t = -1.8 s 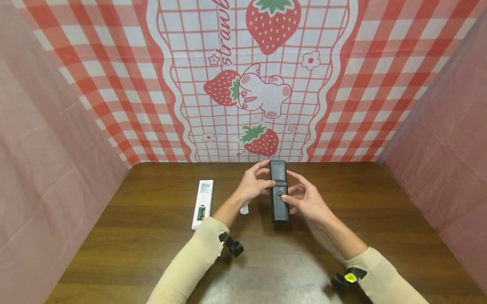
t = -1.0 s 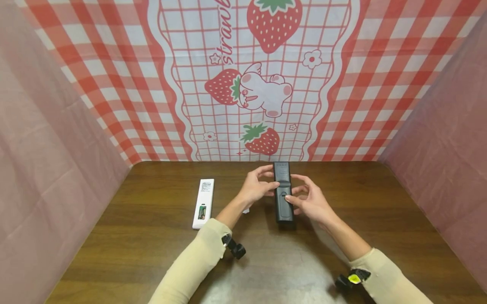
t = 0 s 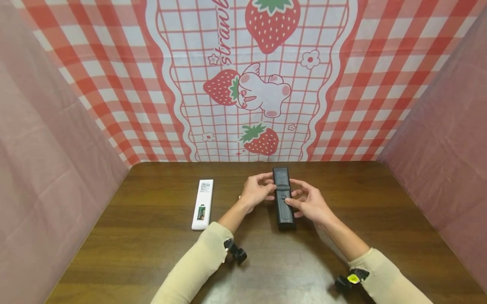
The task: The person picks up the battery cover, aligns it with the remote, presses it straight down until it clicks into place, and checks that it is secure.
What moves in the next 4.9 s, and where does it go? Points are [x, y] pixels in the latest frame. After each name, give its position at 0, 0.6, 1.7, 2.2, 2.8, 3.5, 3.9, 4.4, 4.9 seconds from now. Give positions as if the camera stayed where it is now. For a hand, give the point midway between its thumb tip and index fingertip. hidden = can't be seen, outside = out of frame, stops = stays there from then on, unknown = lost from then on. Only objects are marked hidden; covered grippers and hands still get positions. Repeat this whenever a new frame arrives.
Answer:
black remote control: [283, 197] [284, 198] [284, 203] [284, 204] stops
left hand: [279, 179] [276, 179] [280, 191] [280, 193] [282, 194] [282, 195] [282, 194] [281, 191] [279, 190]

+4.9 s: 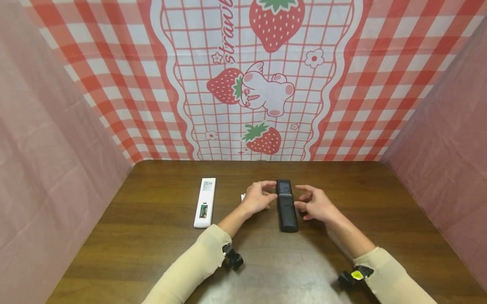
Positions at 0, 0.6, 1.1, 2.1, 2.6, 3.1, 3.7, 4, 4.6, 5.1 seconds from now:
left hand: [281, 189] [278, 188] [272, 185] [259, 182] [251, 182] [245, 180] [236, 177] [232, 177] [225, 175] [220, 175]
right hand: [299, 195] [300, 193] [299, 188] [290, 187] [285, 188] [279, 188] [271, 188] [268, 188] [260, 188] [255, 188]

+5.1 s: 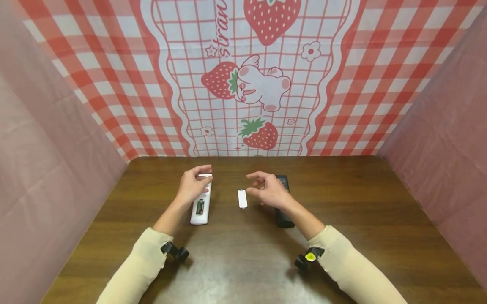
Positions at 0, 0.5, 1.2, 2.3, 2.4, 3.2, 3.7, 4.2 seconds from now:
left hand: [217, 171] [211, 172] [210, 171] [208, 177] [208, 178] [208, 182] stops
right hand: [252, 183] [248, 183] [244, 182] [244, 186] [244, 187] [243, 192] stops

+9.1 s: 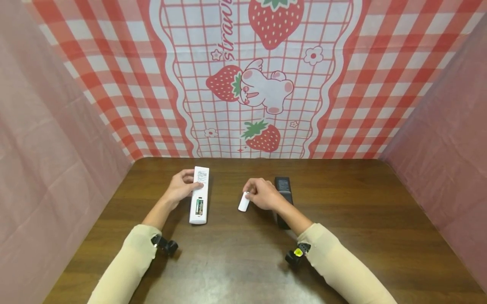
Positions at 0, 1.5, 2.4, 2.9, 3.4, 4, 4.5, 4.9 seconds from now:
white remote control: [199, 195] [201, 190] [204, 188] [206, 186] [210, 185] [216, 183] [218, 183] [221, 182]
white battery cover: [244, 201] [245, 197] [248, 193] [251, 192] [252, 192] [257, 190] [260, 190] [264, 190]
left hand: [205, 178] [205, 172] [207, 169] [208, 168] [212, 167] [218, 165] [220, 164] [223, 164]
right hand: [250, 194] [251, 190] [254, 185] [257, 185] [259, 184] [263, 183] [267, 183] [271, 182]

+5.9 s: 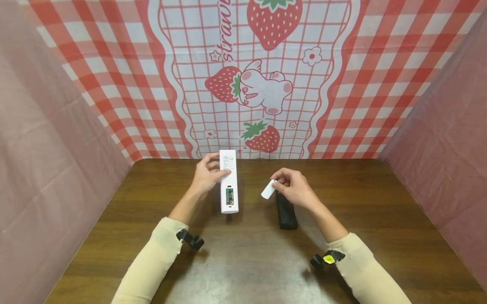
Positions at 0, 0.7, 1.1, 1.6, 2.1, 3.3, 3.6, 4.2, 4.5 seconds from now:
white remote control: [229, 182] [234, 183] [235, 183] [238, 184] [240, 184] [246, 185] [248, 184] stops
white battery cover: [269, 189] [268, 189] [267, 192] [268, 191] [264, 192] [261, 194] [260, 194] [257, 196] [256, 198]
left hand: [231, 163] [236, 165] [237, 165] [240, 166] [242, 166] [249, 166] [252, 166] stops
right hand: [277, 182] [275, 182] [275, 184] [275, 184] [271, 185] [268, 185] [267, 186] [263, 188] [262, 190]

